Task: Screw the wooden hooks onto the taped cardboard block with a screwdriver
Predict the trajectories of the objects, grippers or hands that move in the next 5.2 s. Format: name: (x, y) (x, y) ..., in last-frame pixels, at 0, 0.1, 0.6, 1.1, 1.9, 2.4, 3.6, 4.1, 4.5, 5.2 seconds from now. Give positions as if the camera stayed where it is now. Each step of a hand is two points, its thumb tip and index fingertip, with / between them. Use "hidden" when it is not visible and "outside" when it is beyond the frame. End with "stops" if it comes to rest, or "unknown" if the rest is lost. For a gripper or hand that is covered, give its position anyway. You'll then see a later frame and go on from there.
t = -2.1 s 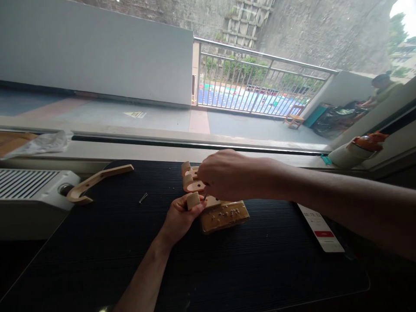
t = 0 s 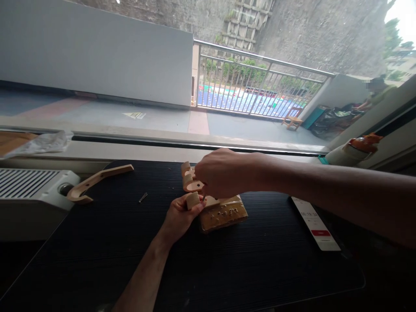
black-handled screwdriver: (206, 187) (206, 186) (207, 184) (209, 184) (210, 185) (209, 184) (207, 179) (211, 180) (211, 180) (207, 177)

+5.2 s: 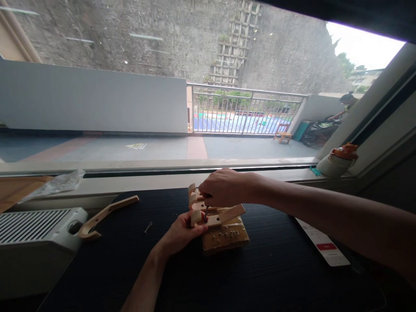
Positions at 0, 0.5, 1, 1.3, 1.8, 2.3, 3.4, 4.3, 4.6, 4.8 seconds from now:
right hand: (209, 201)/(209, 200) (211, 202)/(210, 202) (215, 200)/(214, 202) (214, 203)/(209, 204) (213, 199)/(210, 199) (215, 201)/(214, 202) (216, 206)/(217, 209) (214, 206)/(214, 203) (217, 203)/(214, 207) (215, 204)/(212, 208)

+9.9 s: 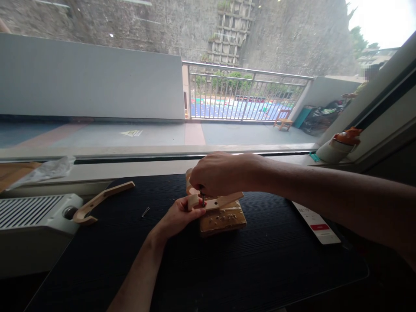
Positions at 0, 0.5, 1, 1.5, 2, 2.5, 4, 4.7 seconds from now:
black-handled screwdriver: (202, 190) (207, 185) (204, 180) (208, 174) (211, 180) stops
right hand: (209, 190)/(207, 193) (212, 187)/(205, 186) (200, 186)/(197, 182) (206, 177)/(199, 169) (208, 182)/(201, 175) (207, 179)/(199, 172) (210, 179)/(200, 174) (208, 179)/(202, 170)

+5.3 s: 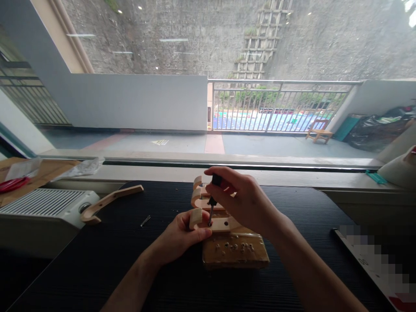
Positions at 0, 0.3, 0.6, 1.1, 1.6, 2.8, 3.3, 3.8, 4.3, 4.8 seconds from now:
left hand: (213, 230)/(210, 223) (212, 231)/(210, 223) (213, 230)/(210, 222) (212, 230)/(210, 223) (215, 229)/(214, 209) (213, 212)/(210, 207) (215, 212)/(212, 208) (207, 210)/(208, 202) (210, 224)/(210, 218) (212, 226)/(210, 206)
right hand: (211, 189)/(203, 176) (212, 190)/(200, 177) (214, 189)/(205, 172) (213, 186)/(206, 173) (213, 192)/(200, 179) outside/(396, 274) (364, 249)/(333, 211) (220, 188)/(199, 177) (220, 187)/(209, 181) (211, 187)/(205, 178)

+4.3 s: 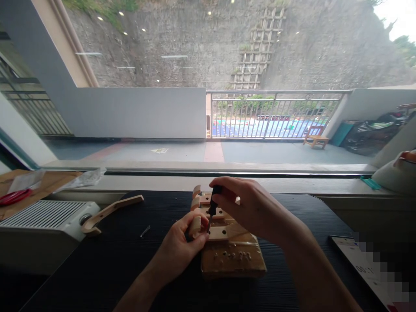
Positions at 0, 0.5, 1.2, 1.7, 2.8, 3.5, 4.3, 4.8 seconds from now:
black-handled screwdriver: (214, 204) (210, 202) (205, 205) (208, 208) (212, 205) (213, 204) stops
left hand: (209, 233)/(209, 227) (210, 235)/(209, 215) (211, 236)/(210, 217) (206, 239)/(207, 214) (208, 240)/(212, 227) stops
right hand: (216, 197)/(206, 191) (209, 197)/(203, 188) (202, 208)/(197, 199) (206, 209)/(201, 200) (208, 205)/(202, 196) (209, 197)/(210, 196) (205, 203)/(204, 194) (209, 201)/(210, 199)

